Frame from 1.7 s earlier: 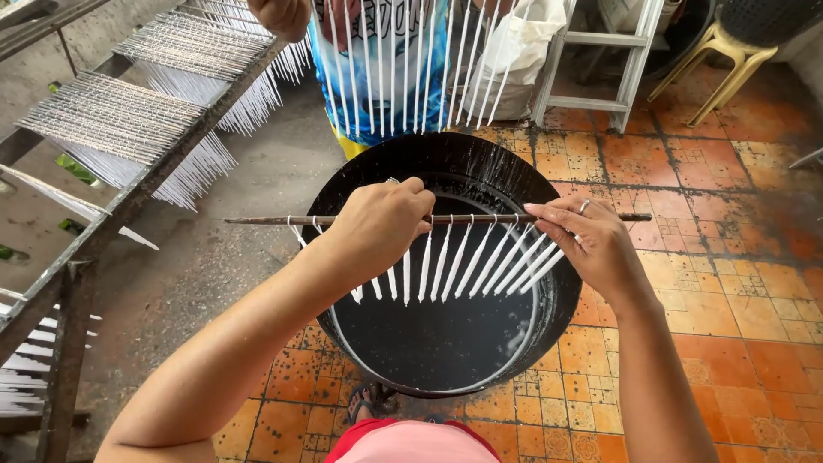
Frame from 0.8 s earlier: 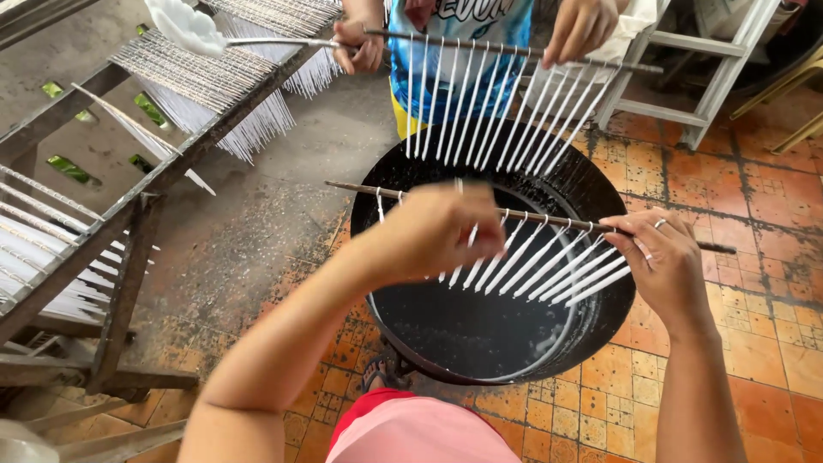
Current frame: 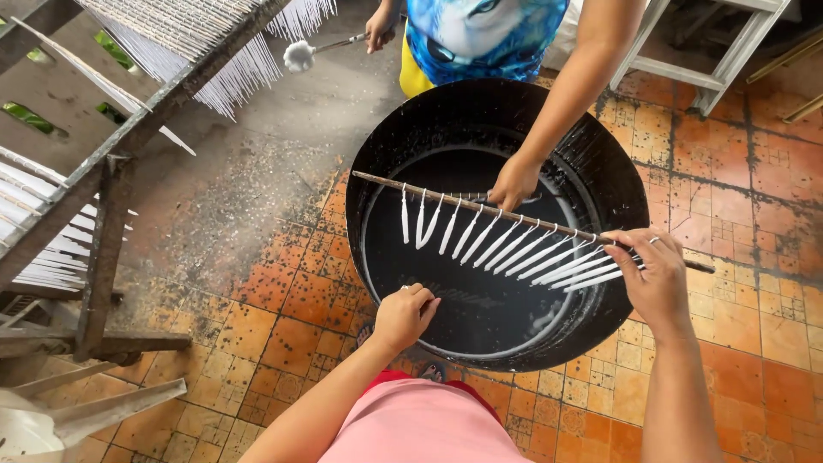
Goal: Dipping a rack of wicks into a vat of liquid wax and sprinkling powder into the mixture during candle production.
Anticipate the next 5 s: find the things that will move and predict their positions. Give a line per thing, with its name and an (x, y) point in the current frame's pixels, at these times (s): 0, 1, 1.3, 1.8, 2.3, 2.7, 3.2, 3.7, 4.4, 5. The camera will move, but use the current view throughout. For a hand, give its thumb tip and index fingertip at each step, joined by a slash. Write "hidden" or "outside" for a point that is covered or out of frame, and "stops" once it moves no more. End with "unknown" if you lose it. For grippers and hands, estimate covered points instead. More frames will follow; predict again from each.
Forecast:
wooden rod with hanging white candle wicks: (514, 231) (463, 243) (461, 250) (496, 233) (548, 177) (573, 142) (572, 164) (539, 193) (494, 168) (476, 204)
left hand: (437, 300)/(427, 307) (436, 295)/(429, 299) (435, 296)/(428, 299) (436, 301)/(429, 303) (438, 303)/(430, 307) (439, 305)/(432, 307) (533, 183)/(531, 162) (532, 176)/(524, 166) (481, 164)/(474, 160) (461, 210)/(457, 205)
right hand: (608, 251)/(608, 238) (518, 253)/(518, 249) (514, 266)/(516, 262) (562, 246)/(562, 241) (668, 206)/(674, 190) (723, 173)/(747, 157) (698, 186)/(712, 173) (648, 208)/(656, 195) (620, 299)/(627, 303) (626, 296)/(636, 305)

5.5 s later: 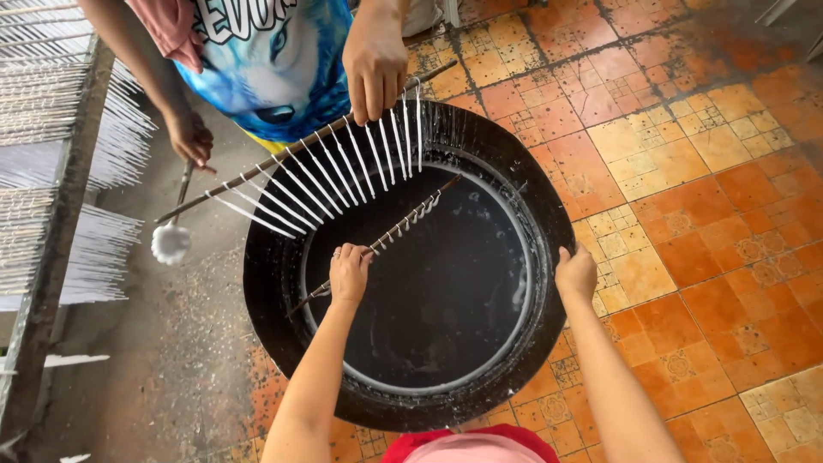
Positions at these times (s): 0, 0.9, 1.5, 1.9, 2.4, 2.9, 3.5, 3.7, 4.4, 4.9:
wooden rod with hanging white candle wicks: (381, 242) (440, 316) (466, 368) (474, 374) (467, 363) (459, 350) (447, 334) (439, 321) (425, 303) (404, 254)
left hand: (373, 255)/(365, 252) (412, 316)/(397, 315) (422, 368)/(413, 366) (422, 381)/(407, 377) (417, 368)/(409, 362) (412, 353)/(404, 347) (398, 332)/(390, 332) (408, 325)/(383, 315) (390, 301)/(383, 301) (385, 257)/(378, 255)

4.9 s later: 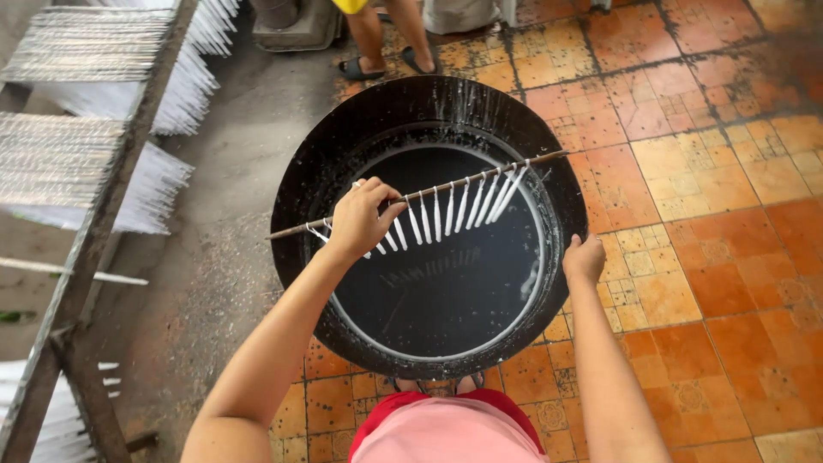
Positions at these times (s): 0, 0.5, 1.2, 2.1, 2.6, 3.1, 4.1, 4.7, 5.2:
wooden rod with hanging white candle wicks: (420, 206) (423, 208) (423, 227) (411, 207) (384, 206) (393, 220) (404, 222) (409, 216) (416, 220)
left hand: (403, 205)/(396, 203) (410, 214)/(406, 210) (416, 235)/(411, 232) (392, 203)/(382, 202) (350, 195)/(342, 202) (353, 209)/(347, 209) (372, 215)/(364, 221) (389, 216)/(379, 216) (405, 225)/(397, 222)

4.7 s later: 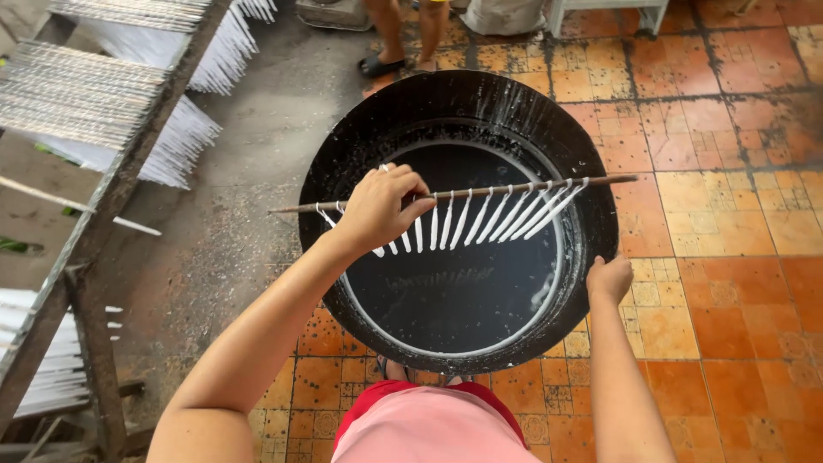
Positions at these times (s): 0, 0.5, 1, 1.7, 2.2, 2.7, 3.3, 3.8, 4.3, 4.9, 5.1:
wooden rod with hanging white candle wicks: (453, 206) (446, 213) (444, 220) (451, 178) (475, 200) (486, 206) (483, 200) (479, 191) (478, 223) (470, 226) (468, 235)
left hand: (433, 202)/(422, 200) (434, 215)/(426, 211) (432, 225)/(426, 221) (422, 167)/(409, 167) (439, 181)/(427, 186) (452, 189)/(440, 194) (453, 184)/(440, 187) (452, 183)/(440, 180) (456, 217)/(446, 215) (451, 229)/(436, 228) (452, 239)/(438, 236)

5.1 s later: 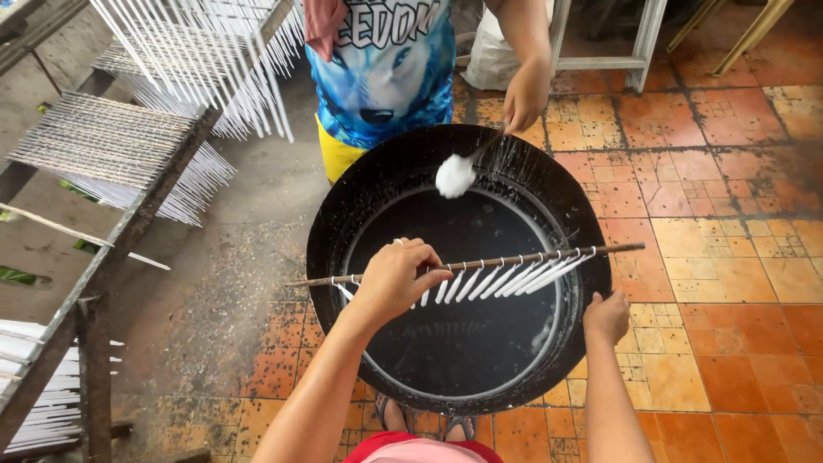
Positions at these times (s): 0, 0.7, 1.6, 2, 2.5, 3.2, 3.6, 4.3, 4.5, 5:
wooden rod with hanging white candle wicks: (463, 274) (465, 303) (456, 300) (456, 301) (462, 304) (464, 312) (461, 313) (454, 290) (447, 255) (448, 266)
left hand: (449, 277)/(436, 274) (455, 302)/(438, 304) (442, 305)/(430, 302) (442, 306)/(430, 305) (446, 307)/(438, 307) (449, 316)/(440, 315) (448, 318)/(439, 317) (442, 288)/(432, 286) (438, 250)/(428, 249) (442, 275)/(436, 272)

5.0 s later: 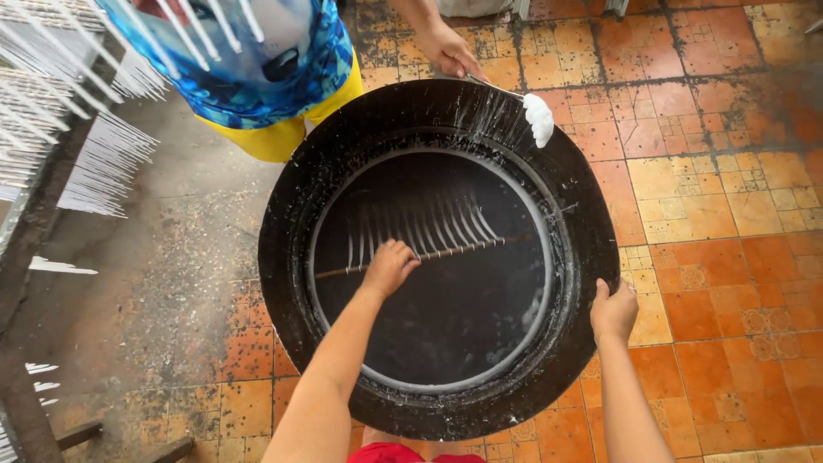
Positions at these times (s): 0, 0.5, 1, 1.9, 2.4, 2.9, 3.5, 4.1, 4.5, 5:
wooden rod with hanging white candle wicks: (424, 252) (440, 281) (447, 292) (612, 418) outside hidden outside outside (517, 386) (431, 248)
left hand: (418, 264)/(411, 260) (434, 292)/(425, 287) (441, 299)/(429, 294) (577, 400)/(527, 406) unknown

